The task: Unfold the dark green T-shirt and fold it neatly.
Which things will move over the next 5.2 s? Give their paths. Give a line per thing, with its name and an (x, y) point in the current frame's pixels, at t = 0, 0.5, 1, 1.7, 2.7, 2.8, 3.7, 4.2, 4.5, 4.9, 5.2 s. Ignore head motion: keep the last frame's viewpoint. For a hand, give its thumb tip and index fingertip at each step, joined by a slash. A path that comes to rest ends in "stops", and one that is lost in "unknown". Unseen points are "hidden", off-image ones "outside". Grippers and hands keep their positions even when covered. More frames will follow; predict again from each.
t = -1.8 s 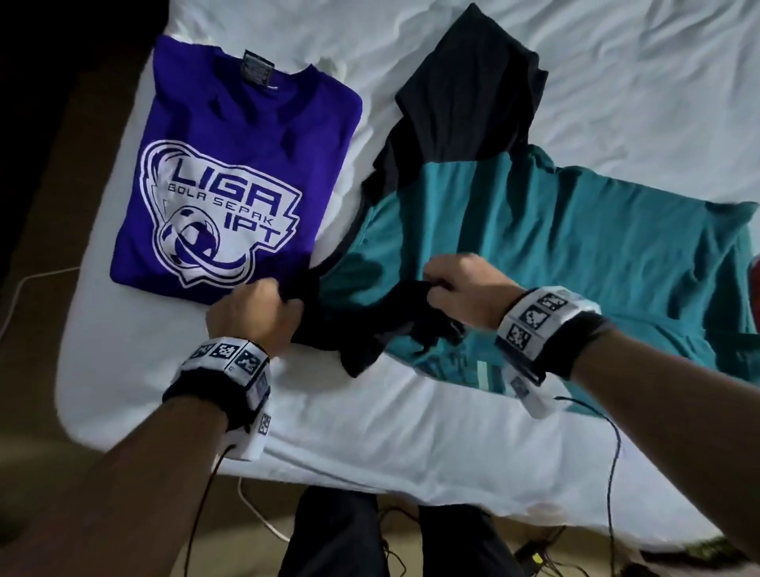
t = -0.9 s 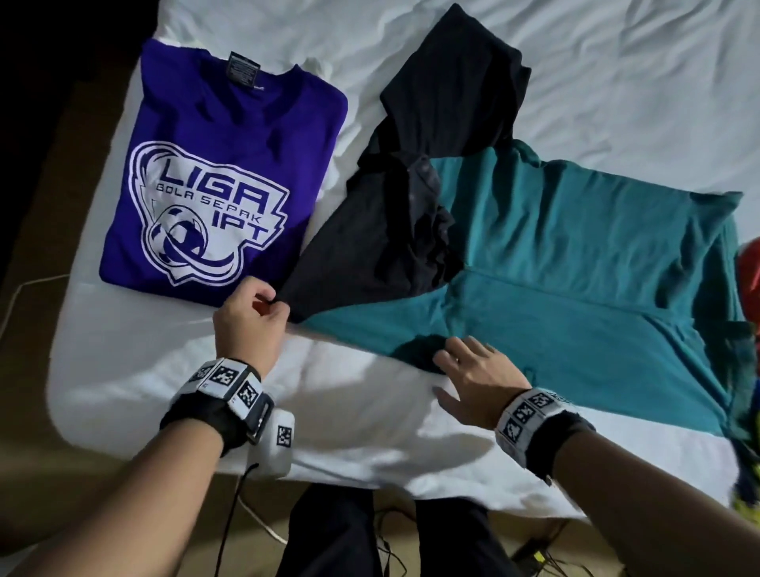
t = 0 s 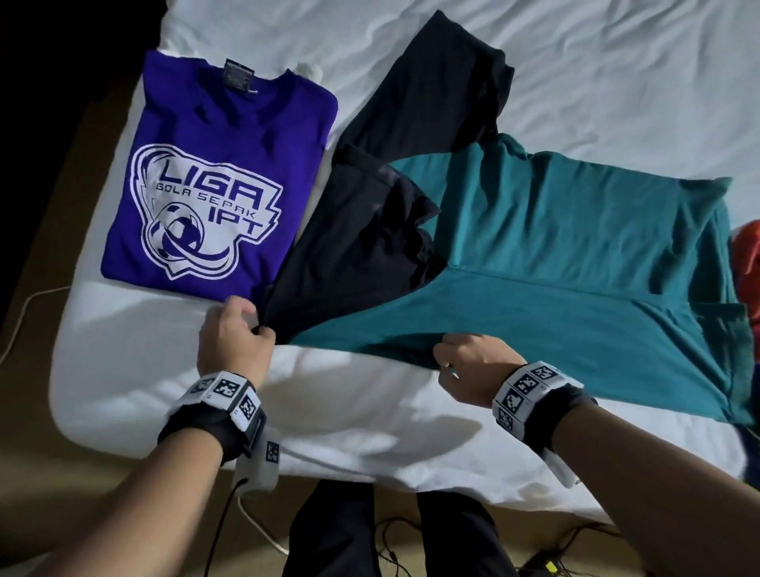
dark green T-shirt with black sleeves: (499, 262) (504, 212) (479, 204) (444, 240) (493, 258) (493, 259) (502, 258) (511, 261) (524, 263) (518, 308) (519, 308)
left hand: (262, 330)/(254, 313) (339, 317)/(310, 277) (346, 337)/(311, 284) (347, 348)/(305, 290) (294, 317)/(302, 317) (289, 317)/(298, 316) (346, 347)/(339, 299) (356, 366)/(396, 326) (342, 351)/(400, 323) (435, 412)/(410, 373) (503, 385)/(477, 343)
right hand: (444, 367)/(446, 366) (413, 210)/(429, 201) (396, 234)/(386, 199) (365, 183)/(352, 173) (465, 345)/(462, 347) (467, 352)/(465, 354) (469, 342)/(485, 300) (675, 406)/(662, 369) (721, 408)/(704, 371) (720, 433)/(716, 427) (731, 372)/(715, 357)

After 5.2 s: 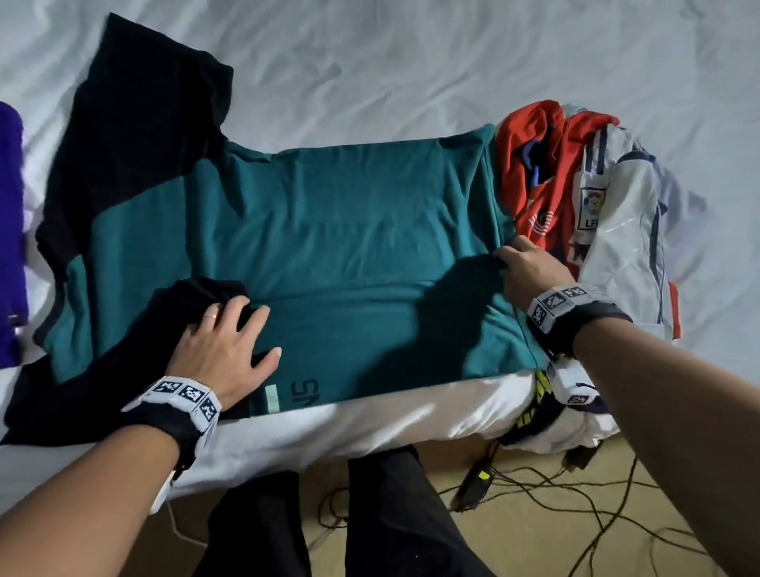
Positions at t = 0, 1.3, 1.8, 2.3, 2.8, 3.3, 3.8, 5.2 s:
dark green T-shirt with black sleeves: (285, 274) (298, 267) (274, 314) (283, 322) (299, 317) (319, 310) (281, 322) (229, 330)
left hand: (277, 357)/(259, 322) (197, 166)/(196, 156) (192, 300)/(189, 302) (229, 315)/(213, 325) (240, 238)/(235, 246) (319, 311)/(290, 262) (249, 324)/(231, 285) (61, 471)/(75, 403)
right hand: (503, 270)/(497, 258) (481, 166)/(472, 159) (499, 290)/(496, 289) (500, 286)/(503, 291) (520, 220)/(508, 218) (416, 286)/(425, 250) (363, 266)/(377, 247) (171, 417)/(160, 390)

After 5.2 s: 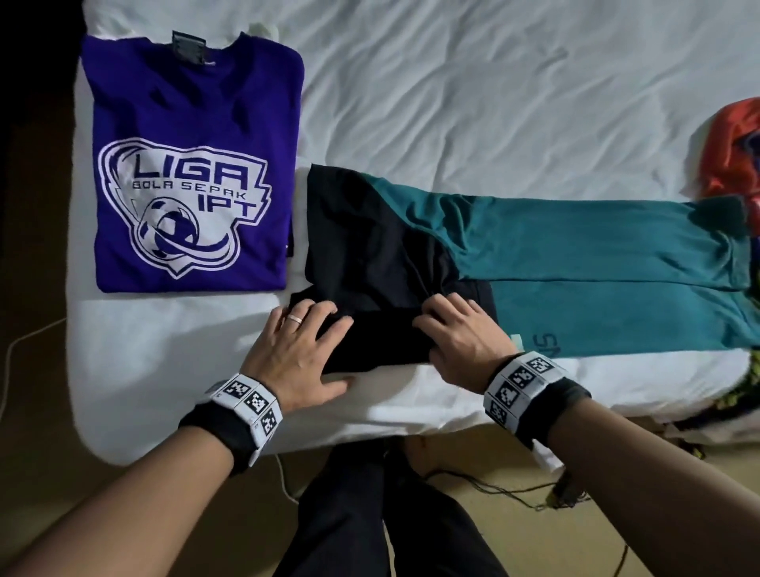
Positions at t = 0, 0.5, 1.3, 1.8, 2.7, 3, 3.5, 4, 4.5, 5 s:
dark green T-shirt with black sleeves: (511, 274) (525, 280) (498, 284) (491, 269) (488, 271) (491, 270) (486, 268) (487, 268) (497, 284) (502, 278)
left hand: (336, 389)/(337, 331) (334, 358)/(329, 355) (311, 200)/(312, 200) (314, 172)/(309, 172) (311, 264)/(313, 220) (312, 263)/(317, 230) (313, 253)/(323, 231) (310, 250)/(324, 231) (350, 225)/(343, 223) (358, 202)/(342, 197)
right hand: (437, 350)/(422, 326) (454, 336)/(438, 328) (464, 226)/(452, 215) (490, 199)/(486, 199) (335, 359)/(348, 328) (328, 354)/(343, 341) (318, 335)/(337, 326) (342, 310)/(358, 323) (440, 206)/(450, 234) (487, 208)/(489, 214)

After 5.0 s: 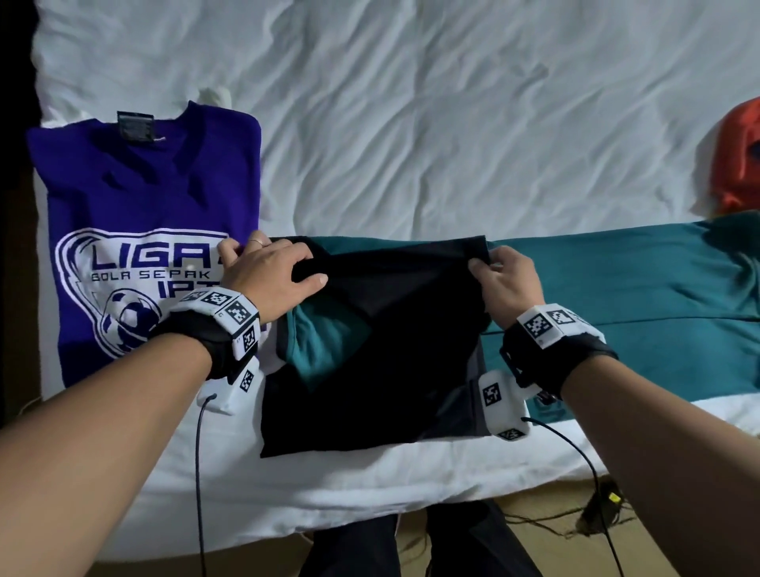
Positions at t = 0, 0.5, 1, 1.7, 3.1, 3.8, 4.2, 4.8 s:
dark green T-shirt with black sleeves: (493, 339) (490, 336) (529, 327) (505, 318) (557, 334) (350, 371) (378, 337) (401, 337)
left hand: (328, 270)/(312, 263) (303, 237)/(291, 246) (359, 291)/(327, 236) (580, 408)/(559, 364) (659, 374)/(671, 375) (293, 440)/(285, 445) (331, 356)/(314, 310) (397, 382)/(369, 314)
right hand: (470, 259)/(474, 265) (474, 258)/(481, 259) (420, 350)/(431, 293) (689, 305)/(688, 293) (694, 196)/(669, 188) (285, 271)/(281, 250) (376, 285)/(381, 255) (452, 369)/(449, 312)

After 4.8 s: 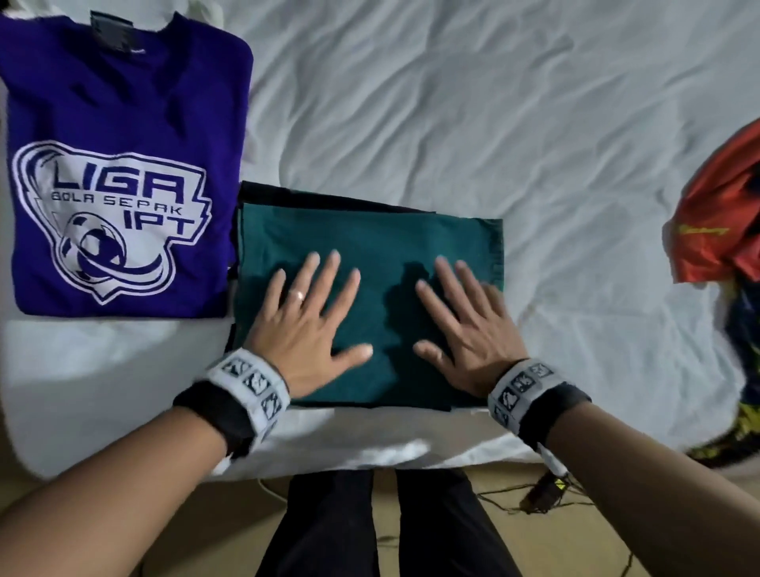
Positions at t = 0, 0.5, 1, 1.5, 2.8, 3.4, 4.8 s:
dark green T-shirt with black sleeves: (374, 303) (369, 303) (383, 291) (414, 203) (395, 335) (375, 323) (136, 153)
left hand: (363, 347)/(345, 275) (325, 261)/(315, 196) (315, 207)/(289, 197) (276, 313)/(310, 273) (333, 403)/(274, 412) (259, 374)/(244, 381) (22, 218)/(13, 237)
right hand: (420, 341)/(427, 284) (460, 266)/(450, 215) (497, 224)/(507, 224) (562, 273)/(558, 254) (399, 270)/(387, 224) (399, 251)/(378, 233) (211, 233)/(237, 222)

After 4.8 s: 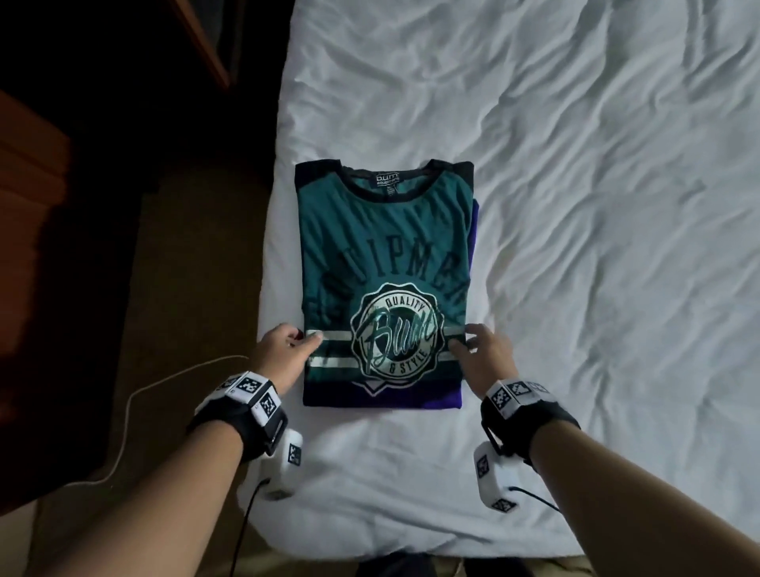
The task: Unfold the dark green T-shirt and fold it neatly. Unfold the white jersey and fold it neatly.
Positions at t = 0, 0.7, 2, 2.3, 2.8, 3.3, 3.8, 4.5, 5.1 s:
dark green T-shirt with black sleeves: (384, 276) (385, 275) (385, 302) (389, 293) (389, 293) (389, 293) hidden hidden hidden
left hand: (319, 333)/(304, 346) (338, 384)/(347, 352) (359, 419)/(336, 392) (474, 438)/(452, 422) outside outside outside outside outside
right hand: (451, 341)/(461, 330) (443, 389)/(443, 362) (450, 419)/(447, 407) (624, 467)/(607, 447) outside outside outside outside outside

